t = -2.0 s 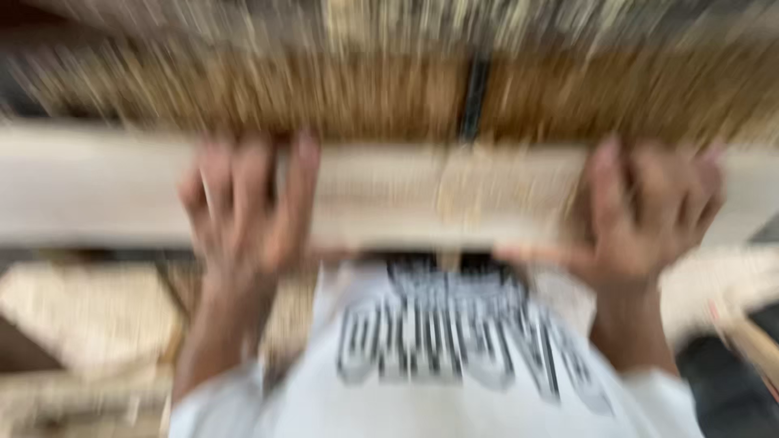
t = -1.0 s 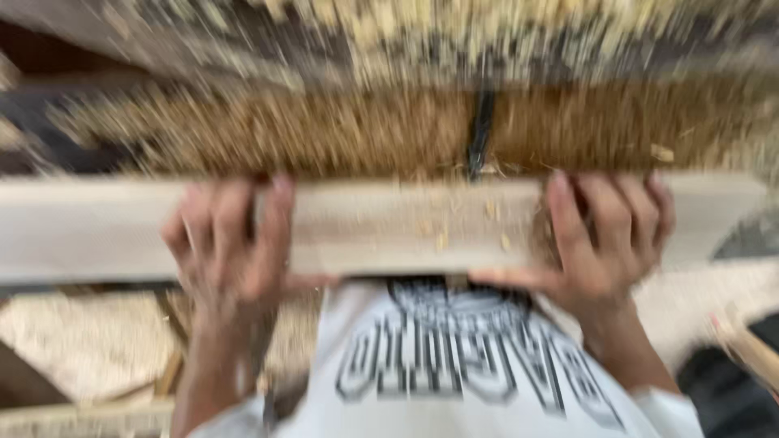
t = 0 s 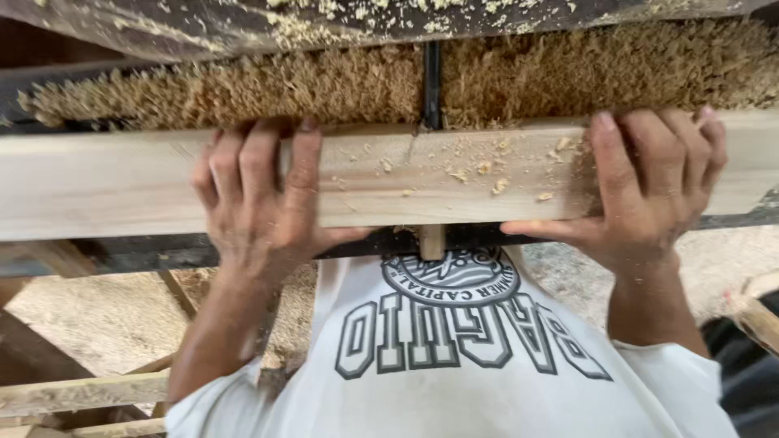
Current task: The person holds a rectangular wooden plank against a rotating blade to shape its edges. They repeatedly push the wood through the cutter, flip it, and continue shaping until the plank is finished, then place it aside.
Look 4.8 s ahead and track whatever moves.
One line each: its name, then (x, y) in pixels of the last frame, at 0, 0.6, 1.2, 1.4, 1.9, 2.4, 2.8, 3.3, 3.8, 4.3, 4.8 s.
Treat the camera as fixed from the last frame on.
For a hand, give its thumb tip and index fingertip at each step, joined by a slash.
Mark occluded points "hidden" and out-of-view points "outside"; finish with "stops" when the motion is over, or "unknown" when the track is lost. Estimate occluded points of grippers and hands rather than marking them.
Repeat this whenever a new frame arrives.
long pale wooden plank: (353, 178) (325, 183) (355, 175) (324, 172) (304, 215) (300, 199) (331, 225) (362, 249) (341, 245) (329, 237) (366, 202)
left hand: (387, 226)/(323, 118) (365, 226)/(306, 127) (423, 224)/(379, 125) (380, 216)/(322, 115) (400, 267)/(372, 152) (313, 252)/(257, 155) (362, 242)/(326, 237) (341, 281)/(297, 251) outside/(541, 416) (529, 421)/(548, 396) (427, 321)/(408, 305)
right hand: (513, 228)/(597, 125) (462, 226)/(534, 119) (517, 217)/(601, 109) (484, 216)/(564, 103) (485, 256)/(504, 159) (475, 168)/(477, 109) (542, 222)/(593, 201) (351, 299)/(340, 257) (485, 263)/(525, 224) (457, 253)/(485, 217) (504, 230)/(552, 198)

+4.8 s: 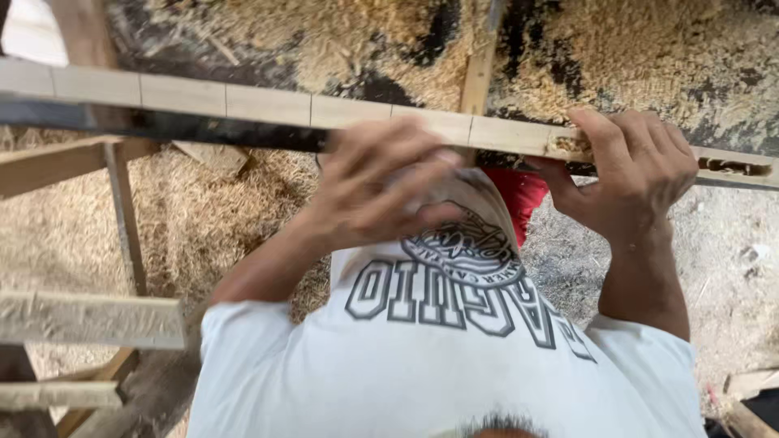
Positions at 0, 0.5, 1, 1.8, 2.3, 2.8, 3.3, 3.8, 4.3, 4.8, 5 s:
long pale wooden plank: (408, 123) (441, 130) (417, 127) (429, 118) (435, 109) (436, 94) (429, 110) (436, 126) (442, 112) (440, 97) (439, 98)
left hand: (459, 216)/(455, 161) (378, 149)/(356, 104) (384, 168)/(360, 64) (394, 143)/(363, 58) (394, 137)/(362, 48) (389, 120)/(364, 29) (395, 138)/(365, 42) (400, 154)/(372, 73) (405, 141)/(371, 56) (403, 122)/(372, 42) (406, 128)/(373, 45)
right hand: (531, 157)/(578, 116) (525, 185)/(597, 113) (494, 192)/(545, 107) (494, 188)/(568, 101) (495, 174)/(568, 92) (496, 161)/(574, 77) (497, 168)/(568, 81) (510, 184)/(576, 104) (512, 175)/(577, 89) (519, 165)/(588, 72) (533, 163)/(596, 55)

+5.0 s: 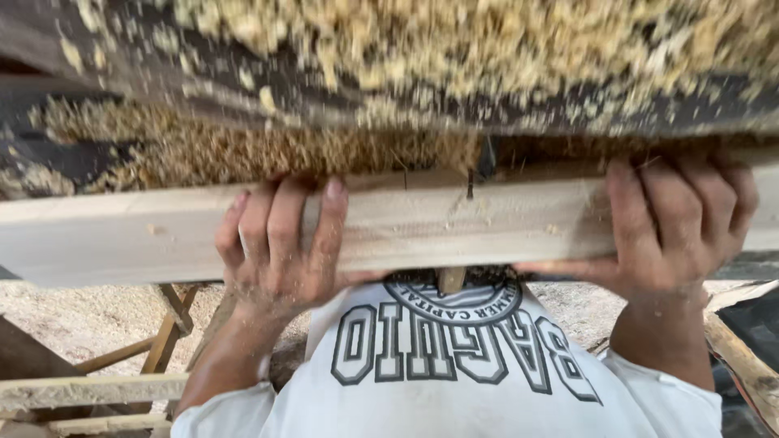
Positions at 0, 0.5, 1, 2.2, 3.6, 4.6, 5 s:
long pale wooden plank: (424, 224) (432, 242) (432, 242) (434, 242) (432, 247) (446, 244) (446, 233)
left hand: (387, 270)/(338, 183) (380, 273)/(351, 203) (387, 281)/(352, 201) (392, 286)/(356, 199) (396, 293)/(345, 209) (378, 284)/(306, 204) (366, 280)/(301, 183)
right hand: (530, 273)/(618, 169) (515, 296)/(603, 220) (514, 294)/(600, 213) (522, 295)/(610, 219) (528, 282)/(607, 198) (544, 285)/(623, 204) (529, 282)/(627, 198)

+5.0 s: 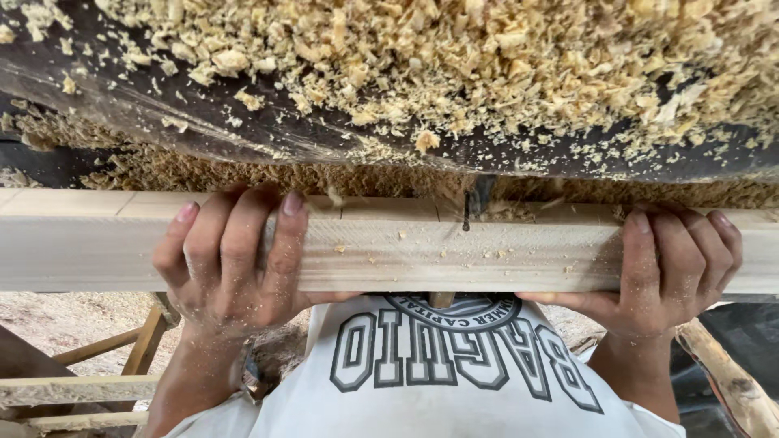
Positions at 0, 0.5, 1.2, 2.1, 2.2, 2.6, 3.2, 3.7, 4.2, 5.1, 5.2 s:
long pale wooden plank: (441, 248) (438, 236) (447, 259) (450, 242) (451, 241) (445, 255) (455, 261) (458, 256) (460, 243) (446, 233) (447, 242)
left hand: (359, 293)/(295, 195) (380, 291)/(299, 215) (372, 303)/(317, 220) (366, 284)/(308, 186) (378, 289)/(308, 193) (391, 303)/(327, 223) (388, 302)/(340, 223) (391, 301)/(337, 216) (377, 283)/(327, 188) (385, 277)/(315, 189) (381, 284)/(323, 188)
right hand: (523, 297)/(624, 219) (575, 249)/(660, 164) (547, 301)/(633, 226) (547, 296)/(643, 210) (559, 284)/(659, 196) (553, 283)/(640, 205) (530, 304)/(621, 223) (523, 300)/(621, 219) (511, 297)/(616, 218) (518, 277)/(616, 191) (517, 282)/(613, 195)

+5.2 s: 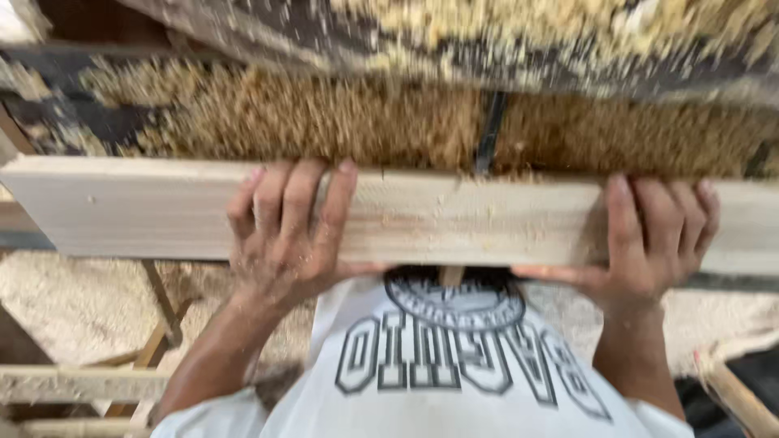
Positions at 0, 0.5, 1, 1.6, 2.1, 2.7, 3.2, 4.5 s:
long pale wooden plank: (456, 220) (442, 194) (443, 185) (455, 195) (451, 198) (420, 195) (415, 201) (409, 183)
left hand: (393, 258)/(342, 162) (371, 241)/(321, 147) (374, 223)/(323, 126) (411, 239)/(388, 129) (393, 227)/(357, 124) (377, 223)/(337, 121) (367, 235)/(320, 142) (382, 221)/(343, 120)
right hand: (524, 267)/(612, 177) (508, 250)/(596, 168) (494, 252)/(590, 163) (506, 257)/(609, 174) (492, 248)/(583, 163) (471, 247)/(557, 157) (453, 254)/(539, 172) (483, 236)/(562, 154)

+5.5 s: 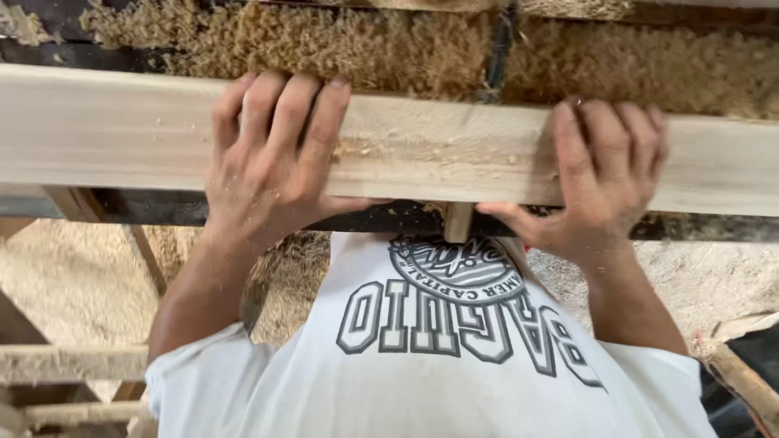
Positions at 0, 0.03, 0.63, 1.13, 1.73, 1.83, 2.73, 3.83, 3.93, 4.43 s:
long pale wooden plank: (414, 150) (419, 155) (534, 185) (525, 192) (513, 172) (515, 171) (529, 149) (530, 168) (531, 168) (531, 154)
left hand: (381, 201)/(327, 91) (379, 202)/(326, 93) (364, 241)/(309, 137) (385, 246)/(342, 161) (371, 222)/(324, 132) (370, 220)/(326, 132) (366, 200)/(321, 104) (387, 218)/(336, 136) (383, 213)/(333, 134) (383, 210)/(334, 132)
right hand: (484, 205)/(560, 113) (483, 206)/(561, 113) (569, 242)/(679, 141) (493, 257)/(583, 164) (480, 244)/(571, 149) (478, 241)/(572, 146) (482, 220)/(582, 112) (496, 242)/(592, 137) (499, 241)/(594, 134) (504, 232)/(597, 115)

